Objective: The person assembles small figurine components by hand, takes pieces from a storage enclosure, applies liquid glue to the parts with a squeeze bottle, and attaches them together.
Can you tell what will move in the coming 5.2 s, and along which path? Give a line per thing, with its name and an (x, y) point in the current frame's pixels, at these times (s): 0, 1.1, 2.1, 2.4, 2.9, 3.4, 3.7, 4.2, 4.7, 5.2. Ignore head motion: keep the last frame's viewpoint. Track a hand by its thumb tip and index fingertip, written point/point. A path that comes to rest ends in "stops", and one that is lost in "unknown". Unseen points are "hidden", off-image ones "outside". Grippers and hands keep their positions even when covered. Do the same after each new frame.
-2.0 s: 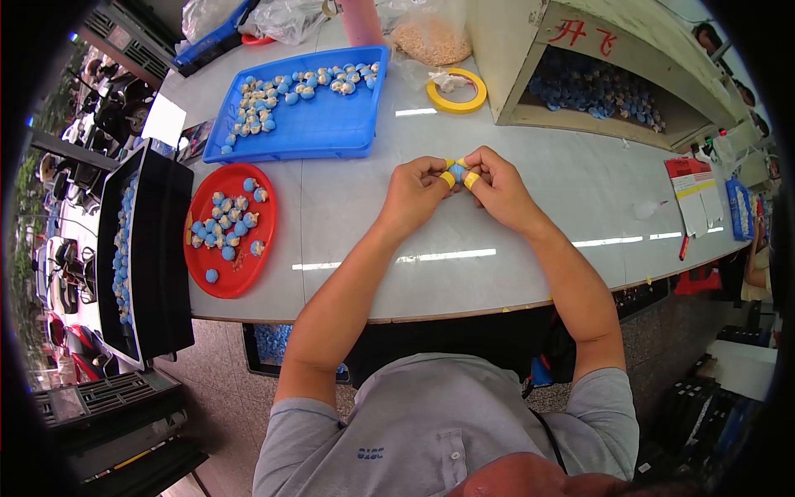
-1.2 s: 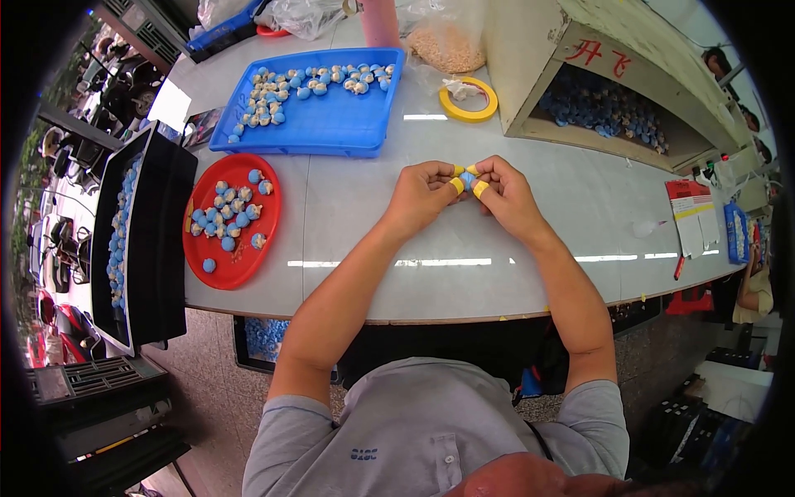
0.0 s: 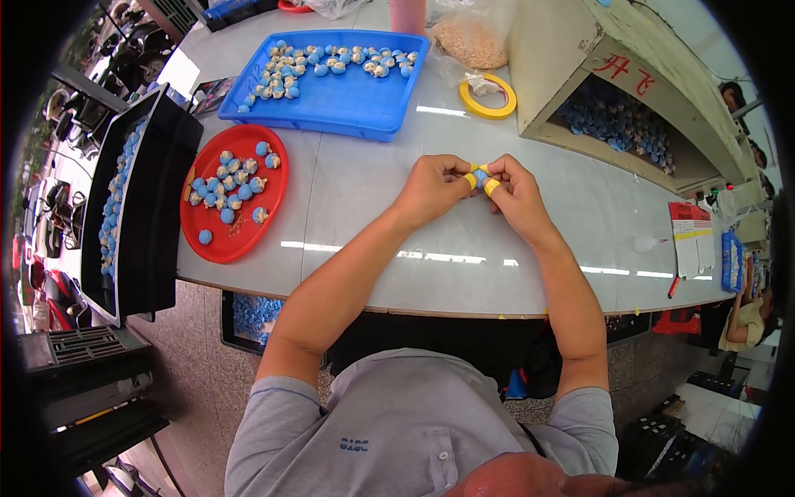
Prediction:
blue and cream figurine head: (479, 178) (481, 179) (483, 174) (490, 174) (497, 175) (495, 179) (494, 183) (493, 186) (489, 186) (486, 186)
left hand: (471, 180)/(473, 175) (470, 182)/(471, 176) (474, 173)/(475, 168) (483, 170)/(484, 166) (490, 192)/(490, 167) (487, 186)/(497, 166) (484, 180)/(498, 168) (488, 181)/(500, 177) (489, 183)/(498, 173) (486, 184)/(494, 168)
right hand: (488, 181)/(488, 176) (488, 182)/(488, 177) (491, 179)/(490, 171) (498, 176)/(496, 168) (505, 178)/(505, 166) (498, 188)/(510, 173) (487, 195)/(508, 180) (487, 194)/(506, 176) (485, 194)/(500, 178) (482, 194)/(496, 179)

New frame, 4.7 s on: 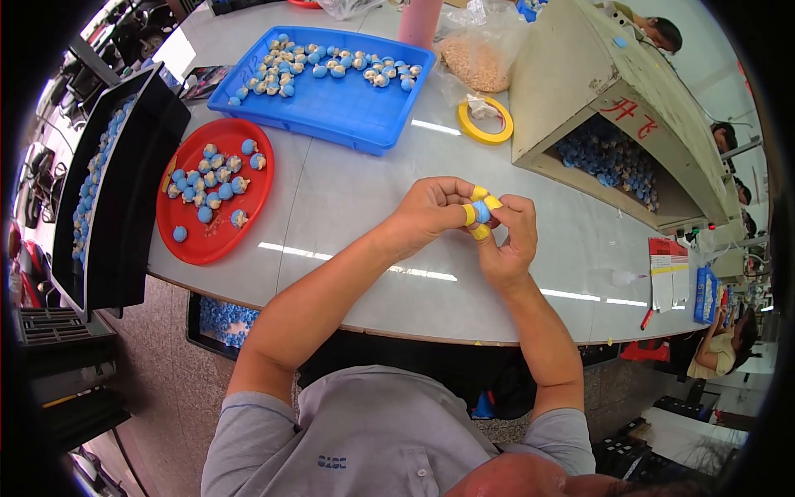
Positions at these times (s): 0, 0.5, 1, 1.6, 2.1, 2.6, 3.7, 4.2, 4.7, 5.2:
blue and cream figurine head: (479, 212) (476, 212) (474, 208) (476, 205) (475, 206) (472, 209) (467, 191) (221, 196) hidden hidden
left hand: (480, 209)/(489, 200) (476, 210)/(485, 194) (472, 204)/(480, 188) (471, 201)/(480, 182) (471, 201)/(480, 185) (472, 202)/(479, 187) (465, 187)/(467, 171) (229, 207)/(218, 184) (207, 216)/(194, 195) (429, 199)/(426, 174)
right hand: (474, 220)/(492, 205) (471, 220)/(487, 206) (468, 218)/(487, 200) (473, 218)/(489, 199) (474, 217)/(487, 201) (471, 219)/(484, 203) (488, 208)/(497, 188) (463, 199)/(474, 183) (461, 198)/(474, 183) (515, 173)/(525, 167)

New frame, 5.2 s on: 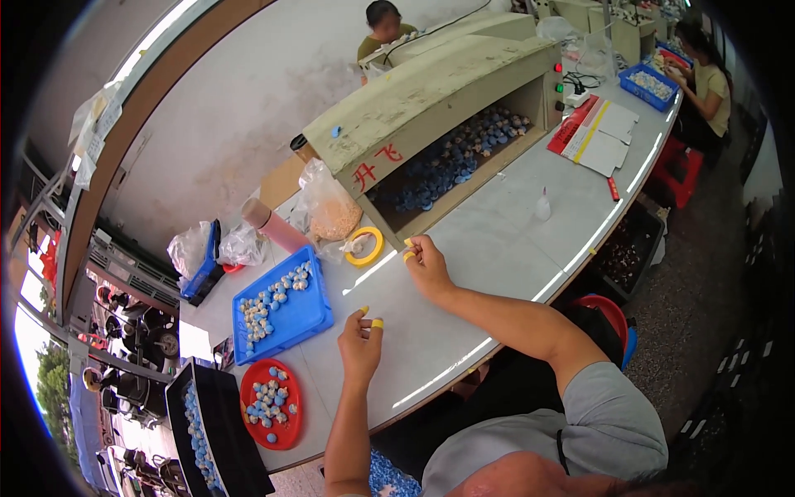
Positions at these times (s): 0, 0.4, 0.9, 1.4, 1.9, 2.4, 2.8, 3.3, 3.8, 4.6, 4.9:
pile of blue and cream figurine parts: (457, 159) (457, 159) hidden hidden hidden hidden hidden hidden hidden (422, 200) (436, 207)
left hand: (376, 321)/(364, 310) (397, 308)/(389, 298) (408, 320)/(399, 309) (407, 316)/(398, 305) (401, 320)/(393, 311) (397, 330)/(390, 317) (397, 325)/(391, 313) (392, 326)/(387, 315) (392, 323)/(386, 312) (389, 314)/(385, 304) (389, 317)/(386, 309)
right hand: (408, 254)/(411, 242) (427, 204)/(437, 193) unknown

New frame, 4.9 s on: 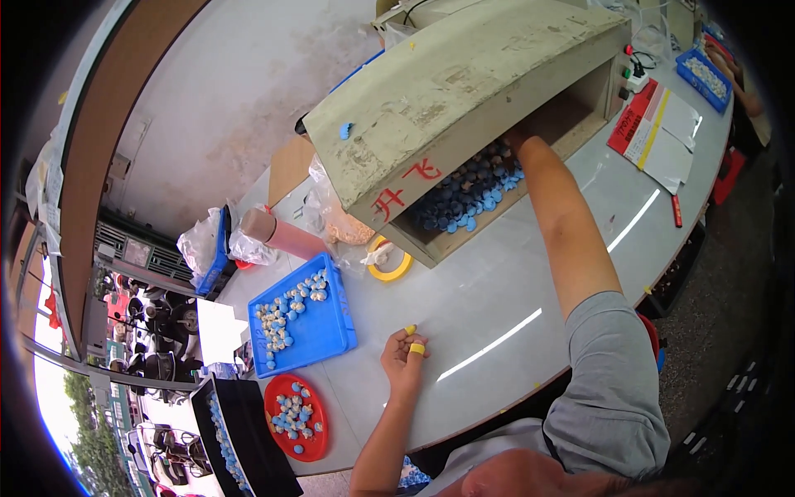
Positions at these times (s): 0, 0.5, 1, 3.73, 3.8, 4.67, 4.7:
pile of blue and cream figurine parts: (472, 199) (492, 208) (467, 186) (469, 197) stops
small blue figurine piece: hidden hidden hidden (434, 312) (423, 322) (416, 328) (416, 327)
left hand: (418, 339)/(414, 327) (423, 351)/(418, 338) (419, 335)/(416, 322) (426, 317)/(426, 307) (430, 318)/(427, 307) (427, 327)/(423, 316) (427, 327)/(424, 315)

